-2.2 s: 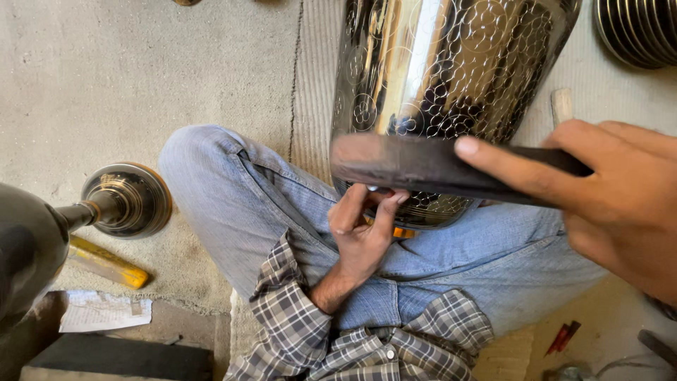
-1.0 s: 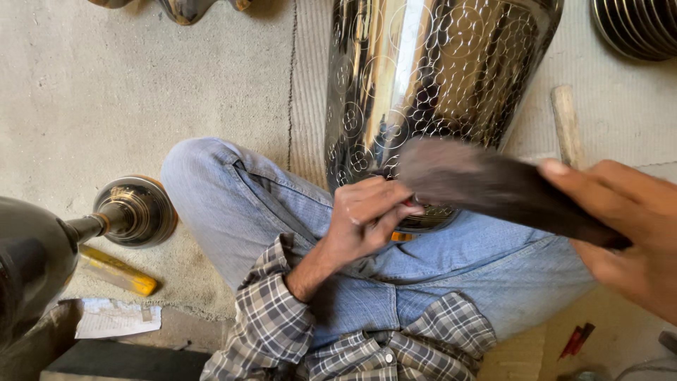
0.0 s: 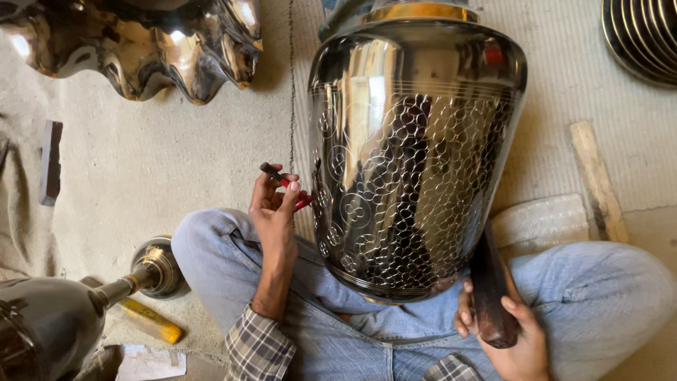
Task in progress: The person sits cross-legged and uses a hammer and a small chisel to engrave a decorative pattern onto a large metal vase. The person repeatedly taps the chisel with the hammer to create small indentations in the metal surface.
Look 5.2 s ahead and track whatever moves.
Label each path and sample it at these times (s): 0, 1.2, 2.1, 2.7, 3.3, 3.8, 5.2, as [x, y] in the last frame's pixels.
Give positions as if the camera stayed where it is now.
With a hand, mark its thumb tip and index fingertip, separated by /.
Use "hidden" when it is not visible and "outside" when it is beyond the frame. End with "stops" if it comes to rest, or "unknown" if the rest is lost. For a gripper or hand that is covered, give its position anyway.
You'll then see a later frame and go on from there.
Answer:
dark wooden mallet stick: [488, 284] [637, 293] [574, 300] outside [543, 312] [598, 344] [509, 120]
small chisel with red band: [287, 184] [380, 223] [420, 248] [426, 256] [433, 279] [441, 277] [383, 221]
left hand: [294, 184]/[281, 166] [393, 241]/[391, 200] [418, 258]/[435, 235] [421, 263]/[446, 247] [430, 283]/[473, 279] [429, 277]/[474, 285] [393, 239]/[392, 197]
right hand: [510, 301]/[480, 256] [532, 355]/[561, 294] [583, 346]/[618, 325] [624, 370]/[662, 365] [561, 343]/[573, 330] [587, 358]/[597, 352] [542, 194]/[530, 96]

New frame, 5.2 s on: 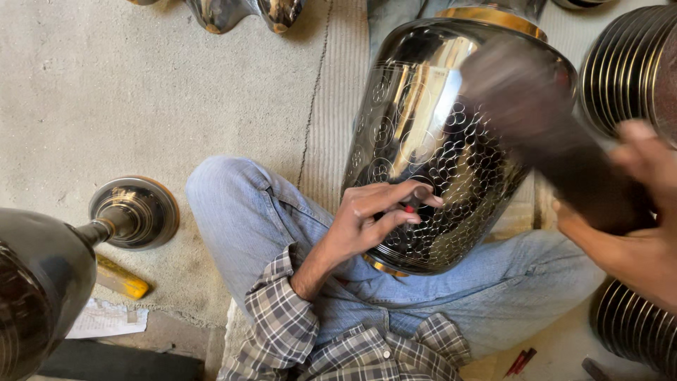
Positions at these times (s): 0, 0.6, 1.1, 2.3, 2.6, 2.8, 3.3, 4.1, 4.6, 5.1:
dark wooden mallet stick: [561, 143] [460, 170] [434, 180] [505, 197] [642, 242] [527, 237] [614, 250] [515, 184] [466, 125] [431, 153]
small chisel with red band: [413, 203] [395, 201] [385, 212] [421, 209] [432, 223] [428, 224] [442, 221] [415, 199] [388, 197] [375, 199]
left hand: [417, 220]/[428, 184] [407, 211]/[410, 188] [394, 213]/[381, 193] [421, 221]/[434, 193] [418, 231]/[451, 211] [417, 229]/[449, 213] [432, 222]/[468, 212] [416, 210]/[428, 179] [402, 206]/[396, 185] [393, 203]/[364, 178]
right hand: [558, 204]/[600, 131] [547, 196]/[469, 150] [520, 180]/[439, 156] [571, 241]/[538, 178] [582, 267]/[587, 254] [571, 280]/[578, 232] [574, 276]/[592, 265] [547, 234]/[548, 168] [534, 179]/[495, 100] [541, 172]/[442, 130]

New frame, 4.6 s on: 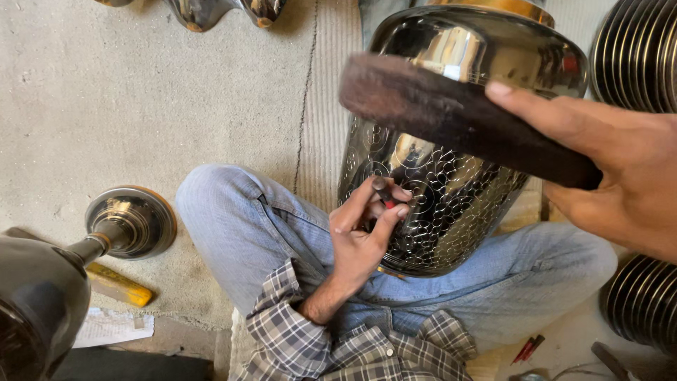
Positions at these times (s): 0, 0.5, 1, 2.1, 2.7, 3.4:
dark wooden mallet stick: [465, 122] [429, 151] [436, 152] [628, 297] [526, 186] [486, 176]
small chisel with red band: [387, 197] [373, 198] [384, 201] [446, 224] [428, 198] [406, 198]
left hand: [401, 206]/[394, 185] [392, 203]/[361, 178] [400, 208]/[373, 181] [414, 209]/[467, 216] [423, 209]/[437, 180] [413, 201]/[407, 184]
right hand: [540, 176]/[496, 96] [547, 169]/[441, 128] [570, 170]/[450, 131] [580, 274]/[596, 278] [566, 238]/[572, 174] [572, 201]/[517, 150]

